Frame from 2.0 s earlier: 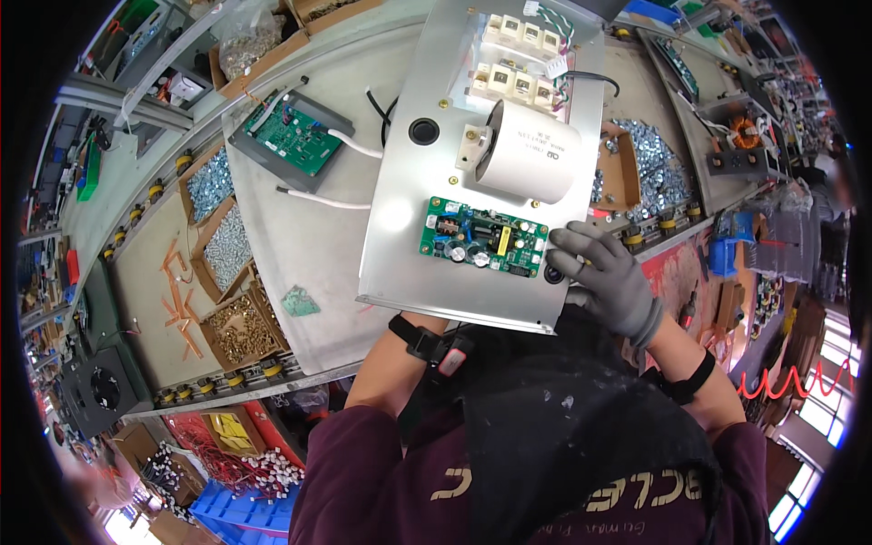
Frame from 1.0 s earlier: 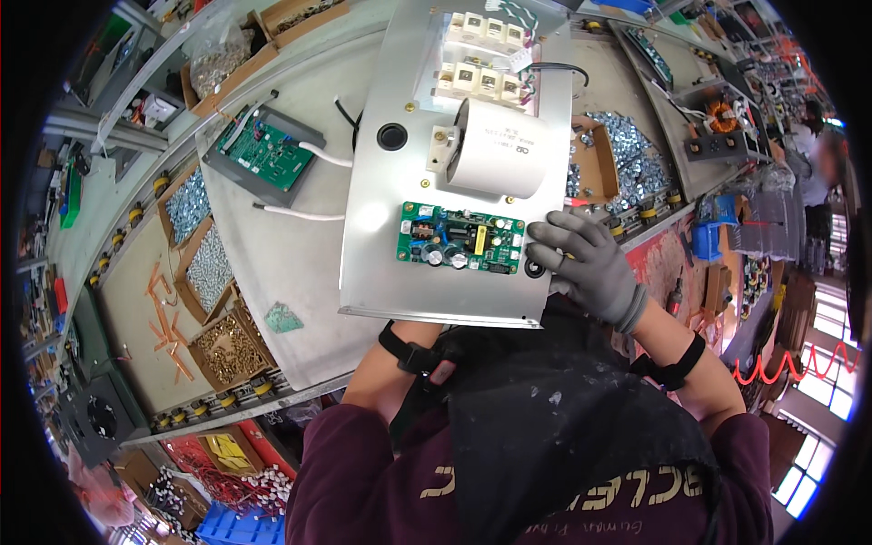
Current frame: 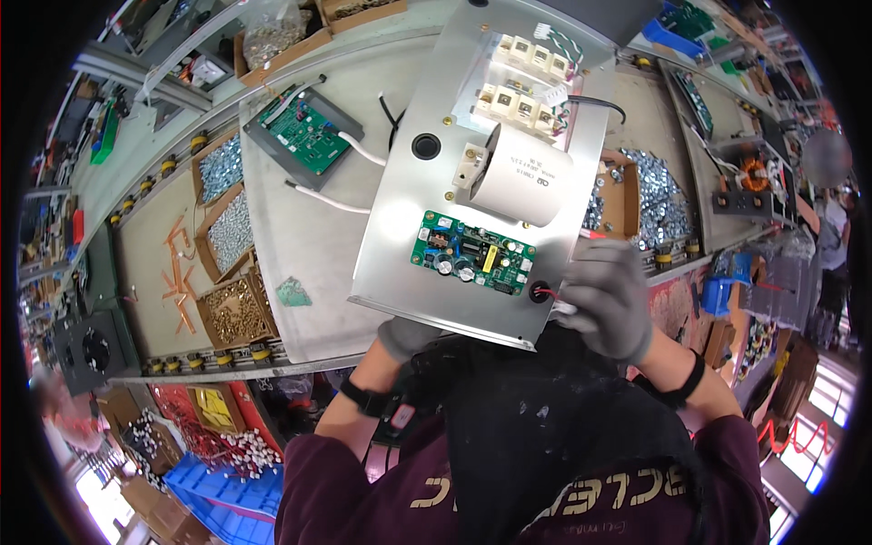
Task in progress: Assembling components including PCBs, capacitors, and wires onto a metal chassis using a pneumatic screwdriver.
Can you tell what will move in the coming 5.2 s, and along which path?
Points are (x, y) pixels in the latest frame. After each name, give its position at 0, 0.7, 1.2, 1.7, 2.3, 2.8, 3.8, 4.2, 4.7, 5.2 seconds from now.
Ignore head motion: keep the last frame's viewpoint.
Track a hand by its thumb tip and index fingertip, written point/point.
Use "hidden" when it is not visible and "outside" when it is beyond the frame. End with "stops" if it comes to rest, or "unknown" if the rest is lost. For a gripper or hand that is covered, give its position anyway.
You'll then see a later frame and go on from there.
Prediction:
metal chassis with mounted components: (484, 184) (488, 151) (376, 266) (397, 247) (466, 224) stops
red pneumatic screwdriver: hidden hidden hidden hidden (674, 371) hidden hidden (734, 345) (594, 503) (620, 479)
thin red and black wire pair: (548, 293) (305, 231) stops
left hand: (465, 304)/(466, 275) (437, 333)/(440, 318) (208, 248)/(203, 266) (232, 217)/(250, 245) (253, 314)/(248, 311) (210, 327)/(205, 338) (263, 319)/(253, 321) (202, 287)/(219, 278) (315, 247)/(370, 273) (347, 229)/(384, 305)
right hand: (575, 301)/(580, 274) (585, 90)/(578, 78) (586, 196)/(583, 189) (609, 189)/(607, 164) (643, 299)/(648, 280) (648, 355)/(671, 335) (799, 379)/(817, 354) unknown

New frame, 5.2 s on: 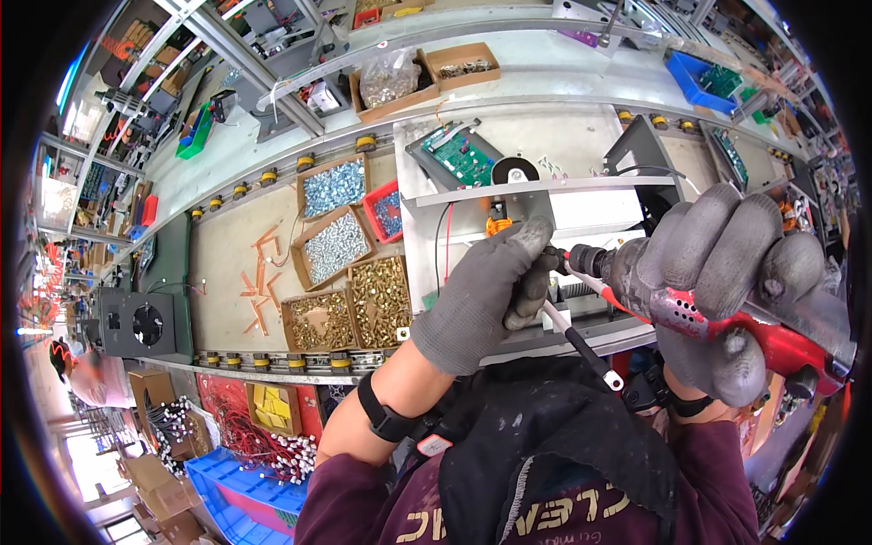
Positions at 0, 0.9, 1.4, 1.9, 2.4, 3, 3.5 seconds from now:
red pneumatic screwdriver: (702, 311) (746, 261) (667, 247) (626, 245) (602, 244) (679, 220) (682, 254)
thin red and black wire pair: (446, 238) (455, 220) (456, 221) (460, 220) (459, 222) hidden hidden
left hand: (527, 217)/(539, 274) (486, 284)/(482, 283) (503, 281)/(498, 276) (505, 283)/(498, 278) (502, 282)/(496, 279) (524, 191)/(546, 213) (507, 195)/(537, 217)
right hand: (717, 365)/(762, 288) (794, 284)/(786, 240) (686, 238)/(692, 196) (619, 235)/(622, 198) (573, 240)/(580, 219) (726, 236)/(733, 155) (710, 285)/(723, 180)

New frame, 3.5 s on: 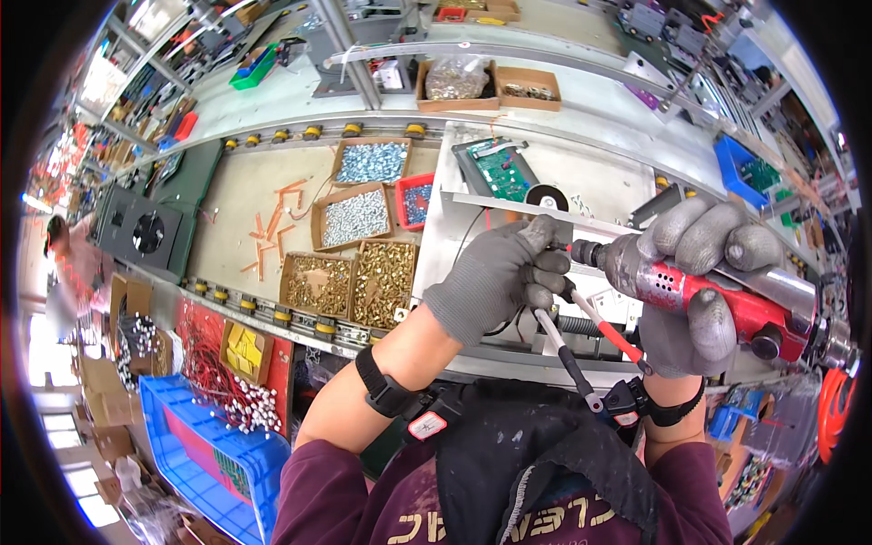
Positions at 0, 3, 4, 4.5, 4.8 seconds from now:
red pneumatic screwdriver: (688, 289) hidden (777, 289) (725, 301) (717, 299)
small green circuit board with blue capacitor: hidden hidden (641, 318) (603, 338) (605, 348)
left hand: (543, 213)/(563, 240) (413, 280)/(406, 224) (649, 294)/(668, 247) (611, 315)/(606, 297) (614, 324)/(608, 311)

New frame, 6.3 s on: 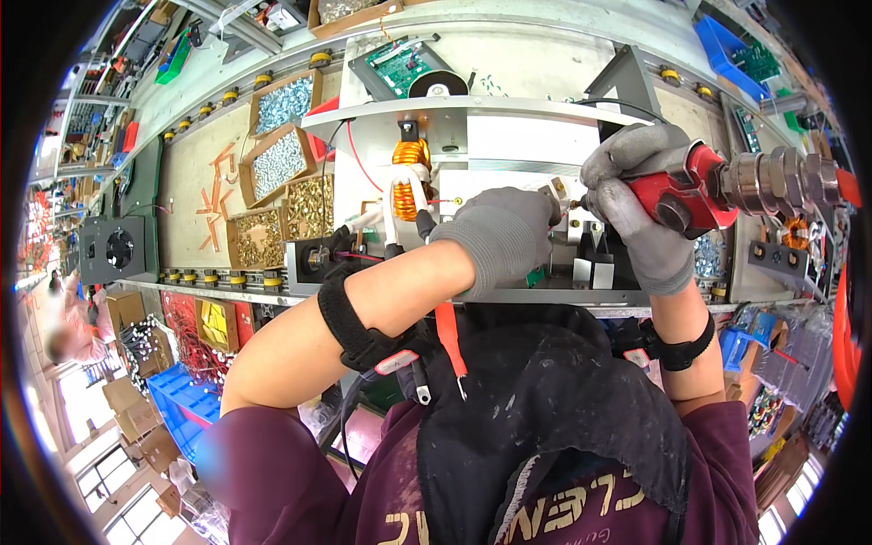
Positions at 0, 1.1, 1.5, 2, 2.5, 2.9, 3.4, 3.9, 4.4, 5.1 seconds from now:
red pneumatic screwdriver: (668, 195) (679, 176) (687, 181) (751, 254) (738, 291) (742, 309) (751, 355) (470, 461) outside (805, 331)
white cable with red sleeve: (447, 330) (447, 330) (447, 330) (447, 330) (447, 330) (447, 330) (447, 330) (447, 330) (447, 330) (467, 273)
small green circuit board with blue capacitor: (537, 277) (553, 178) (566, 188) (552, 191) (538, 195) stops
brass bolt: hidden hidden hidden hidden hidden hidden hidden (239, 200) (391, 218) (450, 145)
left hand: (543, 246)/(541, 225) (527, 172)/(503, 165) (551, 199)/(540, 179) (583, 201)/(595, 183) (541, 131)/(532, 109) (272, 165)/(280, 161) (324, 222)/(321, 214) (224, 204)/(243, 192) (365, 203)/(412, 207) (406, 229)/(440, 189)
right hand: (594, 186)/(613, 150) (623, 166)/(637, 122) (624, 173)/(641, 136) (741, 245)/(769, 188) (747, 296)/(772, 246) (791, 338)/(793, 286) (791, 407)/(807, 345) unknown

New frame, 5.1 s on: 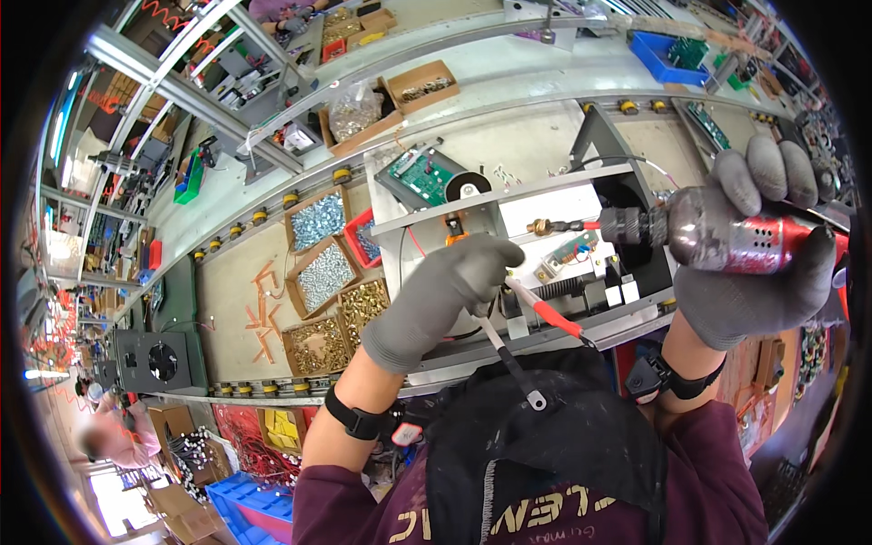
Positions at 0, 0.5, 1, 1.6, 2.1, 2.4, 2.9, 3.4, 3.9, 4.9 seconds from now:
red pneumatic screwdriver: (743, 238) (754, 222) (701, 225) (651, 225) (613, 229) (590, 229) (579, 232) (574, 236) (558, 226) (500, 351)
white cable with red sleeve: (548, 312) (348, 176) (518, 182) (555, 234) (537, 236) (527, 242) (513, 243) (498, 244) stops
brass bolt: (540, 228) (613, 200) (596, 218) (566, 206) (536, 202) (515, 208) (503, 219) hidden hidden hidden
left hand: (516, 285)/(520, 259) (363, 168)/(380, 167) (502, 178)/(499, 166) (538, 231)/(539, 227) (502, 229)/(516, 233) (494, 238)/(502, 241) (505, 240)/(504, 237) (509, 215)/(522, 213) (471, 187)/(489, 201) (463, 196)/(489, 225)
right hand: (829, 254)/(800, 196) (817, 231)/(807, 196) (750, 226)/(743, 184) (677, 228)/(692, 196) (615, 251)/(642, 218) (586, 254)/(612, 219) (566, 243)/(603, 216) (577, 255)/(602, 211) (620, 275)/(632, 168) (515, 437)/(550, 371)

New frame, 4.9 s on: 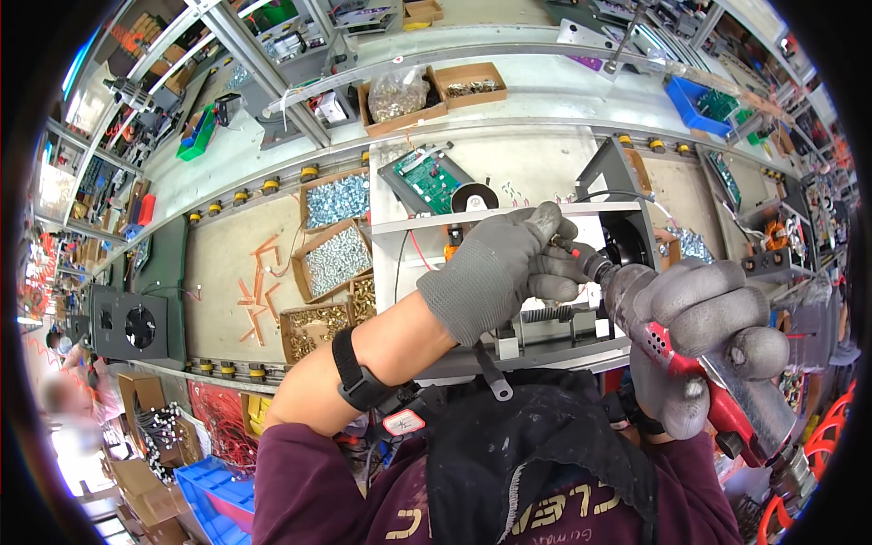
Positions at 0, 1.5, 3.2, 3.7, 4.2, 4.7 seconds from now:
red pneumatic screwdriver: (674, 347) (680, 274) (625, 302) (612, 299) (585, 280) (595, 275)
white cable with black sleeve: (488, 365) (545, 272) hidden hidden hidden (521, 268)
brass bolt: hidden (591, 244) (540, 274) (531, 266) hidden hidden
left hand: (554, 204)/(564, 236) (533, 257)/(540, 262) (532, 309)/(530, 258) (534, 309)/(531, 262) (538, 296)/(537, 259) (535, 238)/(547, 200)
right hand: (669, 419)/(730, 355) (716, 291)/(722, 244) (645, 318)/(659, 268) (621, 323)/(640, 271) (554, 289)/(574, 243) (569, 281)/(587, 237)

